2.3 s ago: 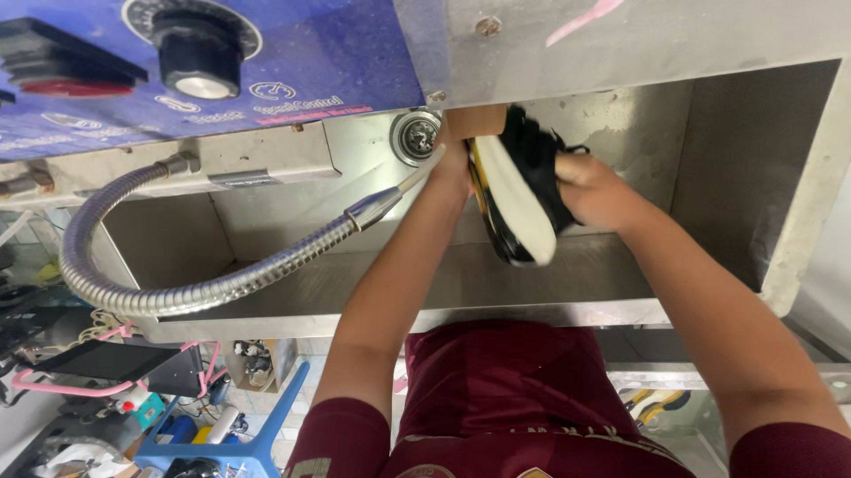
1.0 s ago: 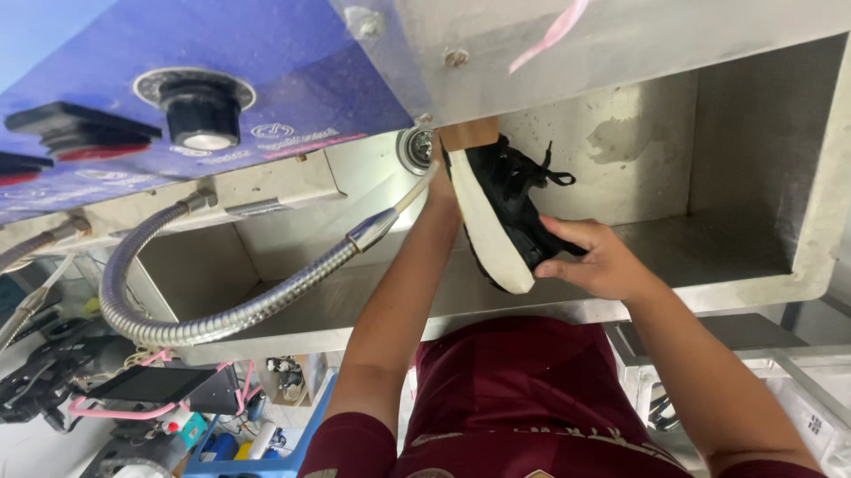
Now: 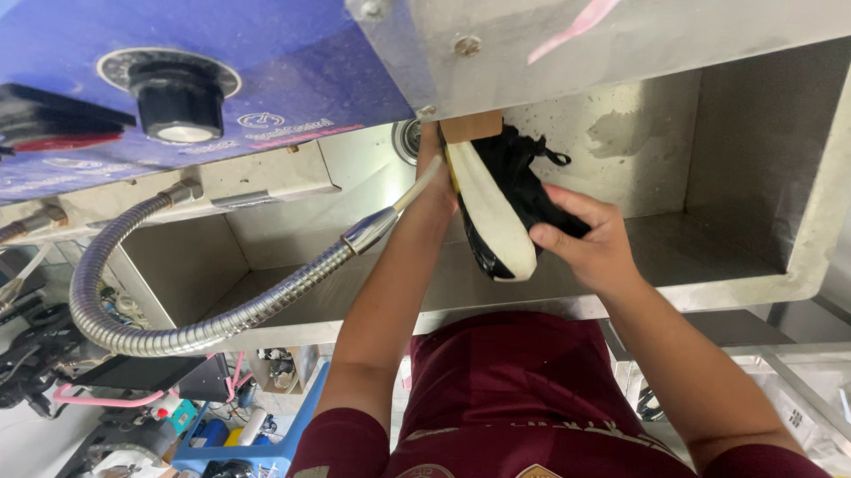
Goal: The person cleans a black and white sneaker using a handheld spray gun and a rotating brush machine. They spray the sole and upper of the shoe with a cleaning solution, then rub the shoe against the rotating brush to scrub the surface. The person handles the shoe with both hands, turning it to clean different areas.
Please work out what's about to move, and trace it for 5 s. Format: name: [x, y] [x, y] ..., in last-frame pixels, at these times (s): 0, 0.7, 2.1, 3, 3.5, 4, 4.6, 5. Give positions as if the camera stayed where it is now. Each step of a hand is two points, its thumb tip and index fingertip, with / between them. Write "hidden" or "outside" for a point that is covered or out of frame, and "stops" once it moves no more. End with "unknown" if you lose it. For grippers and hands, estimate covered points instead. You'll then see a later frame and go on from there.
black sneaker with white midsole and yellow-black sole: [505, 199] [487, 184] [485, 202] [495, 205] [495, 194] [497, 188] [499, 192] [482, 172]
left hand: [427, 117]/[469, 113] [442, 91]/[468, 84] [499, 214]/[468, 147] [432, 116]/[483, 114] [429, 114]/[484, 109] [439, 118]/[481, 113] [437, 139]/[483, 124] [424, 113]/[476, 102]
right hand: [535, 233]/[534, 191] [511, 235]/[507, 203] [529, 135]/[506, 137] [499, 126]/[492, 120] [499, 115]/[496, 112] [514, 111]/[504, 110] [507, 126]/[508, 125] [512, 233]/[527, 173]

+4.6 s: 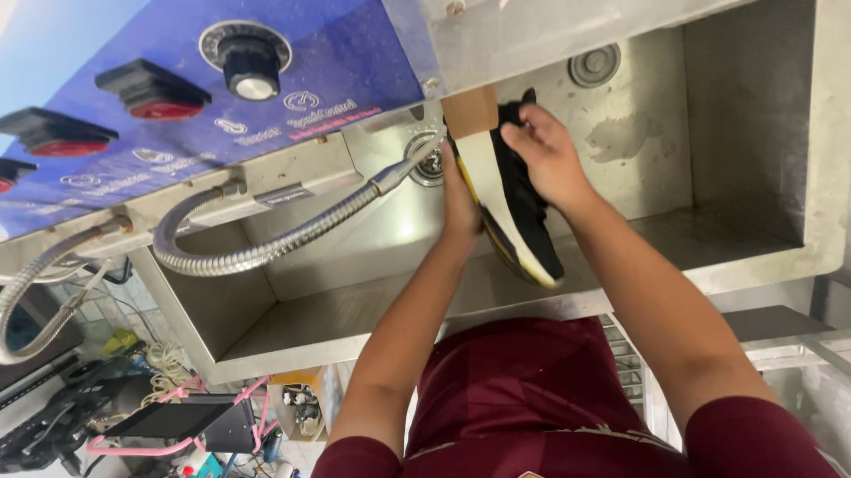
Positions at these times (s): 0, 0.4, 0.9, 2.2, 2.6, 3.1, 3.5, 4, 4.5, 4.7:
black sneaker with white midsole and yellow-black sole: [505, 193] [489, 178] [499, 165] [500, 167] [578, 220] [521, 242] [531, 226] [535, 215] [538, 187] [540, 200]
left hand: [445, 151]/[485, 135] [431, 129]/[476, 117] [436, 117]/[470, 107] [438, 130]/[467, 127] [480, 210]/[482, 182] [434, 191]/[453, 175] [461, 142]/[490, 133] [460, 144]/[499, 128] [459, 121]/[492, 107] [464, 132]/[493, 118]
right hand: [506, 130]/[507, 130] [519, 216]/[526, 160] [488, 200]/[507, 170] [514, 210]/[522, 173] [665, 243]/[662, 203] [579, 284]/[556, 227] [559, 288]/[562, 221] [571, 265]/[564, 201] [563, 219]/[557, 166] [567, 232]/[557, 174]

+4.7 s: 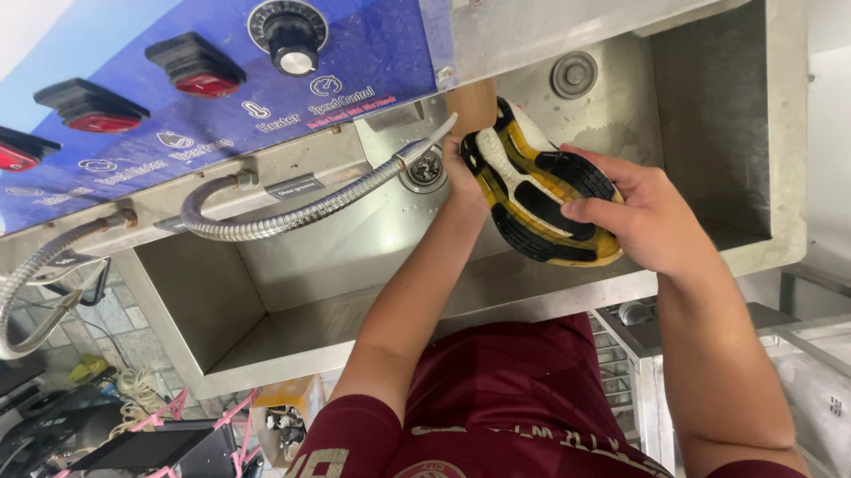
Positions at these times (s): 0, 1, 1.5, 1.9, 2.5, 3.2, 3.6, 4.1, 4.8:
black sneaker with white midsole and yellow-black sole: [537, 186] [520, 194] [543, 176] [560, 163] [568, 154] [526, 161] [514, 138] [521, 145] [520, 135]
left hand: [459, 126]/[487, 113] [431, 138]/[469, 123] [455, 110]/[480, 96] [460, 105]/[494, 93] [459, 108]/[495, 90] [442, 112]/[462, 100] [444, 88]/[467, 78] [441, 90]/[463, 81] [438, 73]/[462, 52]
right hand: [569, 208]/[557, 155] [552, 212]/[538, 162] [582, 207]/[568, 155] [605, 190]/[590, 142] [618, 180]/[599, 134] [556, 177]/[546, 131] [535, 141]/[526, 95] [548, 155]/[538, 103] [545, 152]/[533, 97]

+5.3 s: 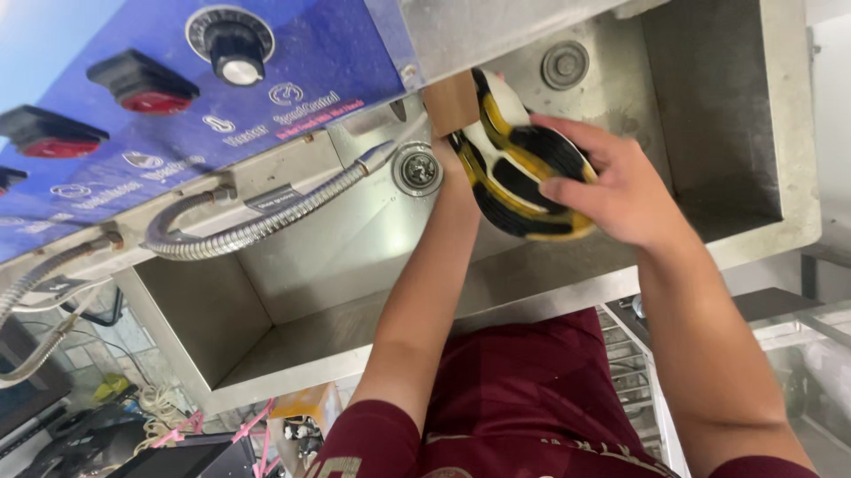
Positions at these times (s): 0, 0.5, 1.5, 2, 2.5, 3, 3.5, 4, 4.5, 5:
black sneaker with white midsole and yellow-black sole: [519, 159] [587, 185] [492, 173] [507, 147] [502, 146] [490, 161] [483, 163] [484, 164] [487, 135] [484, 142]
left hand: [439, 103]/[467, 74] [477, 200]/[478, 153] [506, 233]/[477, 214] [518, 196]/[489, 185] [506, 181]/[481, 177] [497, 209]/[477, 200] [478, 206]/[465, 194] [480, 211]/[469, 197] [482, 147]/[469, 157] [478, 159]/[461, 166]
right hand: [549, 191]/[536, 125] [676, 175]/[692, 125] [510, 90]/[468, 82] [512, 57]/[480, 68] [499, 54]/[469, 63] [490, 61]/[458, 78] [487, 64]/[458, 71] [484, 65]/[449, 81] [497, 81]/[453, 65] [499, 93]/[461, 65]

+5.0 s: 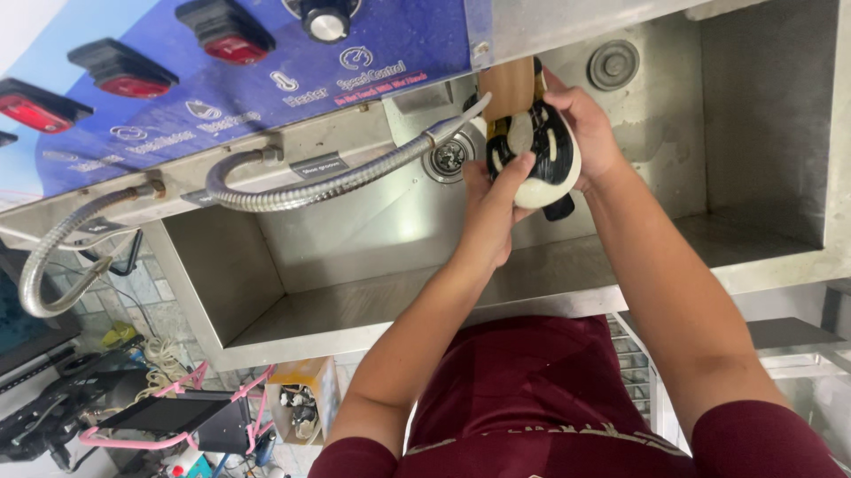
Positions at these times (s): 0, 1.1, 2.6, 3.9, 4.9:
black sneaker with white midsole and yellow-black sole: [529, 139] [585, 235] [736, 324] outside [715, 397]
black sneaker with white midsole and yellow-black sole: hidden [762, 429] [762, 429] [747, 416] [773, 476]
left hand: [522, 156]/[501, 161] [542, 322]/[522, 232] [642, 397]/[667, 368] outside [697, 419]/[692, 373]
right hand: [555, 91]/[516, 59] [591, 256]/[648, 208] [756, 367]/[715, 291] [693, 440]/[728, 438] outside

